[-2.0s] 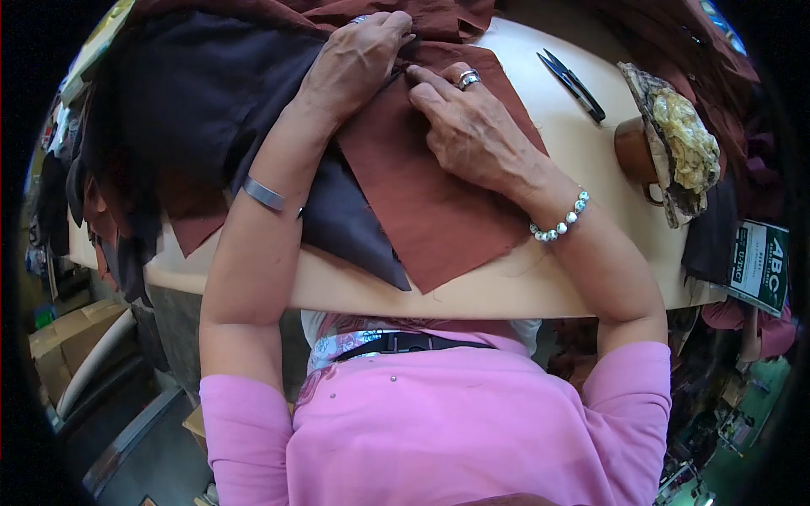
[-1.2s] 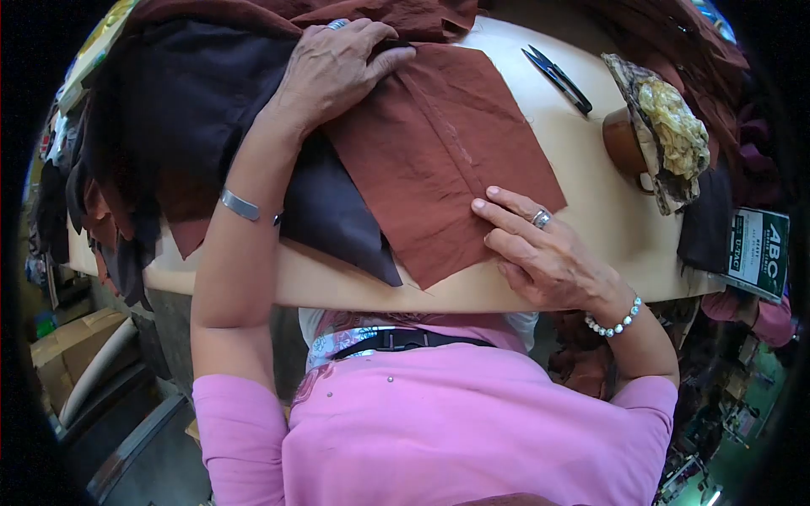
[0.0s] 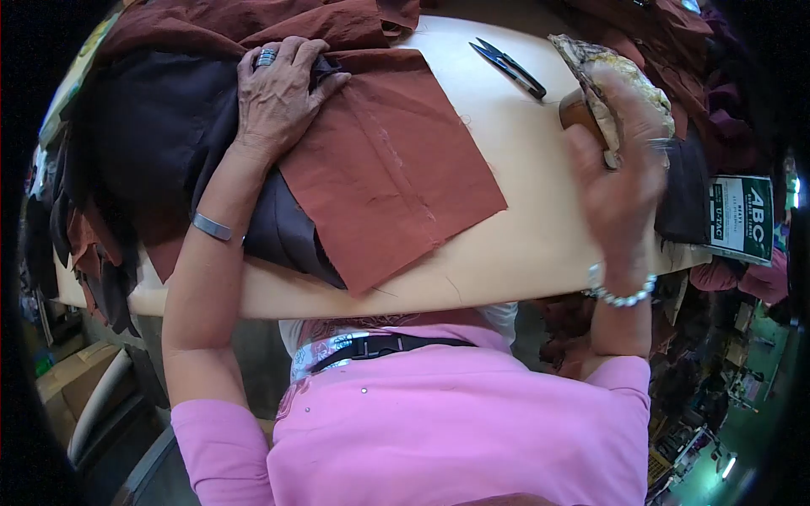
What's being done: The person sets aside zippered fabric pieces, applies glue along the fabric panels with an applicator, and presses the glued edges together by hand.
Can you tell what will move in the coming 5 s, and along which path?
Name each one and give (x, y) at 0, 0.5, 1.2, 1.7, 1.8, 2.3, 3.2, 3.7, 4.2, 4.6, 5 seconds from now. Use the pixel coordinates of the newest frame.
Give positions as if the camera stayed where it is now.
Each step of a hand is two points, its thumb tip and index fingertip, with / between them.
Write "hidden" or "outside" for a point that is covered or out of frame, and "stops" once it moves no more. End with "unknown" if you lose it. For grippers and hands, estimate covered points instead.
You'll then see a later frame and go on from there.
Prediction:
rust-brown and dark navy sewn fabric piece: (297, 158) (287, 166) (301, 161) (288, 169) (283, 171) (282, 165) (279, 166) (278, 170) (282, 173) (281, 174) (287, 168)
cardboard lid with dried glue lump: (618, 89) (667, 78) (625, 79) stops
left hand: (341, 74)/(324, 44) (343, 98)/(330, 70) (322, 80)/(322, 57) (313, 80)/(317, 64) (312, 77)/(317, 61) (320, 72)/(321, 61) (310, 71)/(313, 65) (310, 71)/(313, 65) (308, 72)/(312, 67) (309, 73)/(312, 68) (317, 73)/(309, 59)
right hand: (567, 136)/(596, 89) (678, 84)/(696, 69) (605, 160)/(610, 114) (620, 154)/(633, 116) (621, 160)/(635, 131) (374, 102)/(343, 88) (402, 143)/(363, 136) (424, 211)/(394, 195) (440, 269)/(414, 232) (446, 286)/(421, 257) (604, 154)/(613, 114)

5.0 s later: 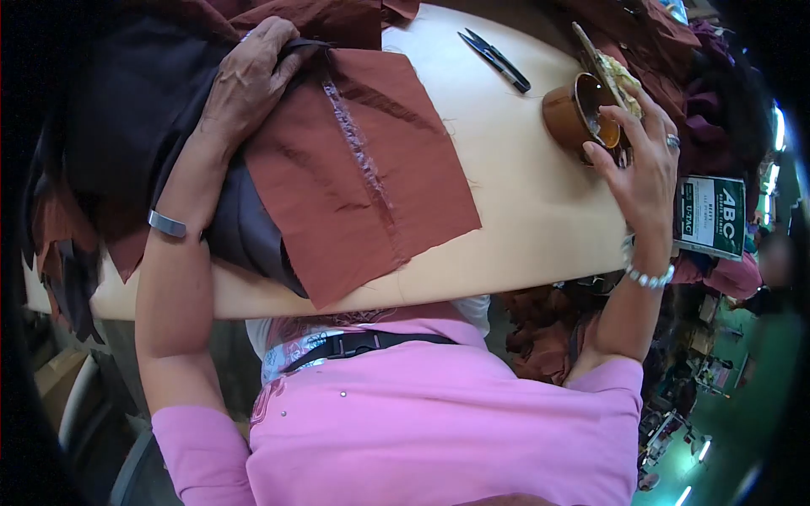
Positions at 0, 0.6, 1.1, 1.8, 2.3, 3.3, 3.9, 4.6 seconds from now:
right hand: (588, 149)/(601, 112) (601, 159)/(615, 131) (351, 82)/(322, 74) (383, 125)/(342, 124) (395, 159)/(354, 150) (433, 237)/(397, 218) (443, 276)/(412, 249) (582, 153)/(592, 116)

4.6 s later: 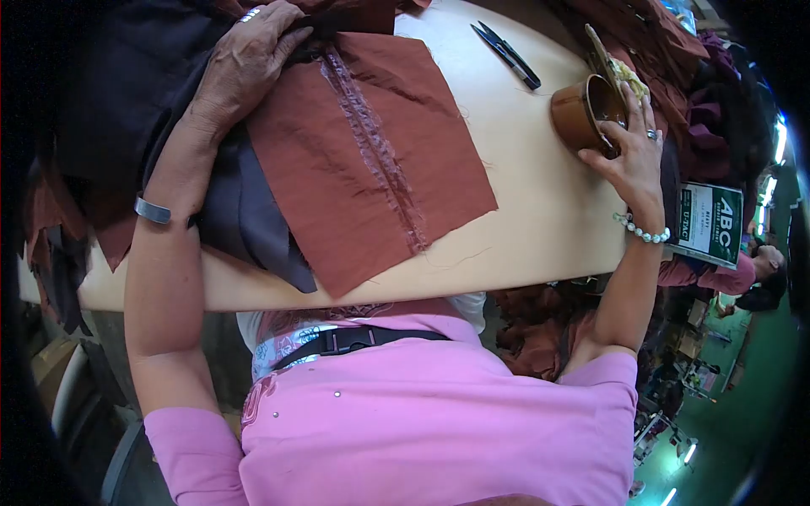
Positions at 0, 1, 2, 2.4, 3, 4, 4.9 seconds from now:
rust-brown and dark navy sewn fabric piece: (259, 126) (253, 132) (254, 132) (257, 129) (255, 129) (256, 117) (187, 81)
cardboard lid with dried glue lump: (616, 73) (616, 73) (616, 73) (616, 73) (620, 88) (618, 101) (616, 104)
left hand: (300, 33)/(295, 27) (302, 32)/(294, 25) (299, 32)/(291, 25) (299, 33)/(291, 26) (293, 36)/(288, 16) (288, 48)/(290, 21) (270, 61)/(281, 32)
right hand: (587, 153)/(599, 118) (407, 131)/(365, 127) (438, 245)/(419, 229) (437, 218)/(407, 199) (638, 96)/(639, 84) (626, 119)/(664, 113) (639, 119)/(648, 94)

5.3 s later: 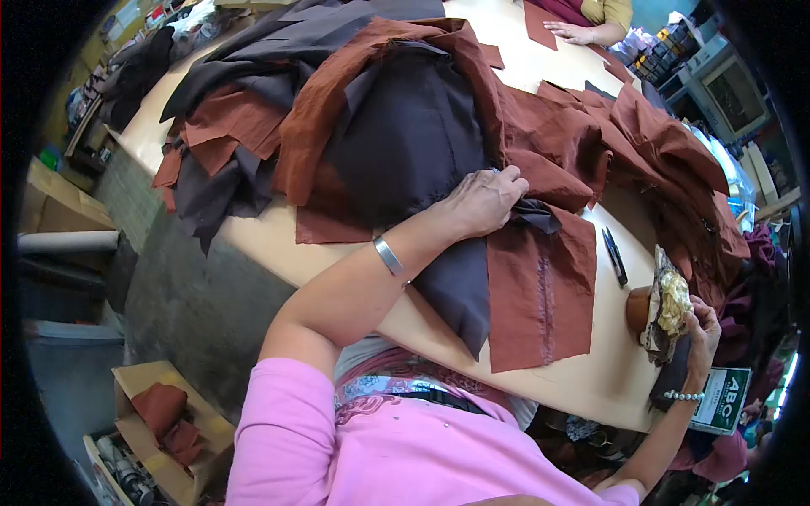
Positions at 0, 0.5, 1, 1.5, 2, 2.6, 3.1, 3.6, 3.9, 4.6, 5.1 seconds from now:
rust-brown and dark navy sewn fabric piece: (437, 171) (439, 169) (457, 150) (557, 157) (499, 190) (496, 197) (518, 214) (490, 213) (515, 150) (517, 244) (494, 234)
left hand: (502, 205)/(515, 192) (510, 202)/(519, 193) (523, 216)/(532, 214) (404, 77)/(429, 78) (477, 277)/(494, 253) (475, 219)/(469, 218) (502, 197)/(485, 193) (455, 303)/(482, 286) (481, 202)/(497, 176) (474, 244)/(479, 227) (454, 256)/(451, 230)
right hand: (689, 313)/(691, 306) (616, 192)/(622, 135) (534, 17)/outside (704, 192)/(733, 146) (588, 237)/(601, 193) (563, 236)/(581, 193) (568, 241)/(586, 197) (655, 273)/(664, 213) (655, 219)/(654, 164) (555, 243)/(572, 200) (536, 216)/(545, 163)

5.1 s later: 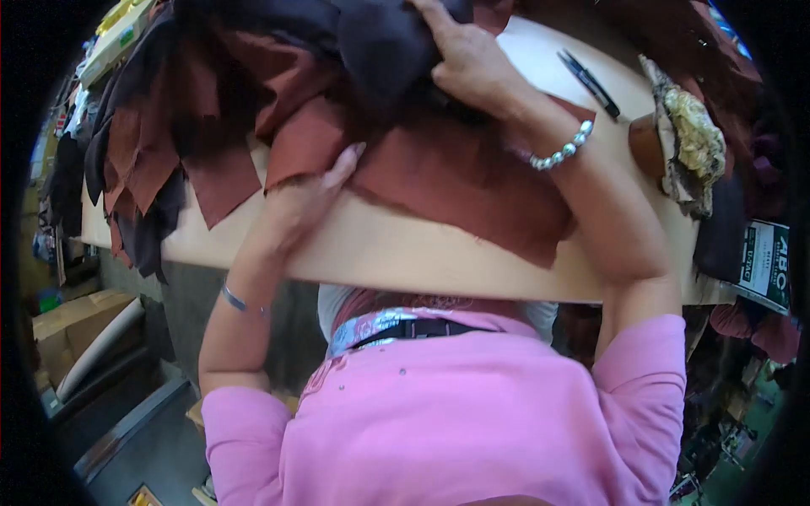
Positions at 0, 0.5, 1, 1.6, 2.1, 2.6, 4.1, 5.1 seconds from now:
rust-brown and dark navy sewn fabric piece: (392, 108) (403, 86) (387, 84) (426, 79) (426, 65) (417, 57) (408, 67) (408, 67)
left hand: (358, 156)/(349, 129) (360, 106)/(368, 94) (327, 127)/(311, 118) (438, 162)/(433, 109) (435, 101)/(439, 71) (428, 105)/(429, 50) (504, 136)/(509, 108) (529, 496)/(564, 482)
right hand: (442, 62)/outside (468, 51)/outside (453, 61)/(418, 3) (513, 94)/(516, 30) (509, 88)/(511, 29) (515, 90)/(510, 37) (544, 83)/(535, 42) (538, 84)/(530, 40)

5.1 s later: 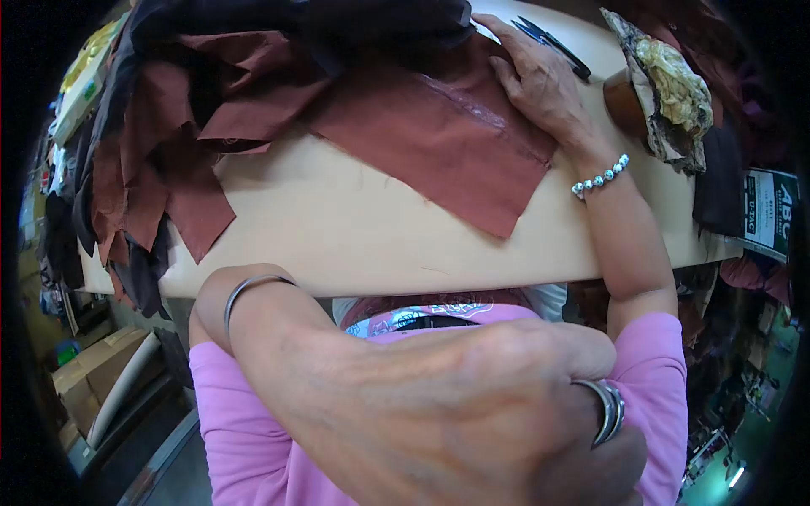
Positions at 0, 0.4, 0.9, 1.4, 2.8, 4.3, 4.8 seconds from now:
left hand: (522, 498)/(555, 485) (536, 446)/(570, 429) (467, 128)/(475, 100) (472, 124)/(456, 91) (462, 118)/(473, 104) (492, 161)/(523, 162) (493, 169)/(532, 172)
right hand: (494, 57)/(475, 13) (494, 61)/(478, 15) (516, 76)/(496, 29) (522, 82)/(501, 39) (522, 81)/(507, 42) (522, 91)/(503, 46) (523, 90)/(505, 44)

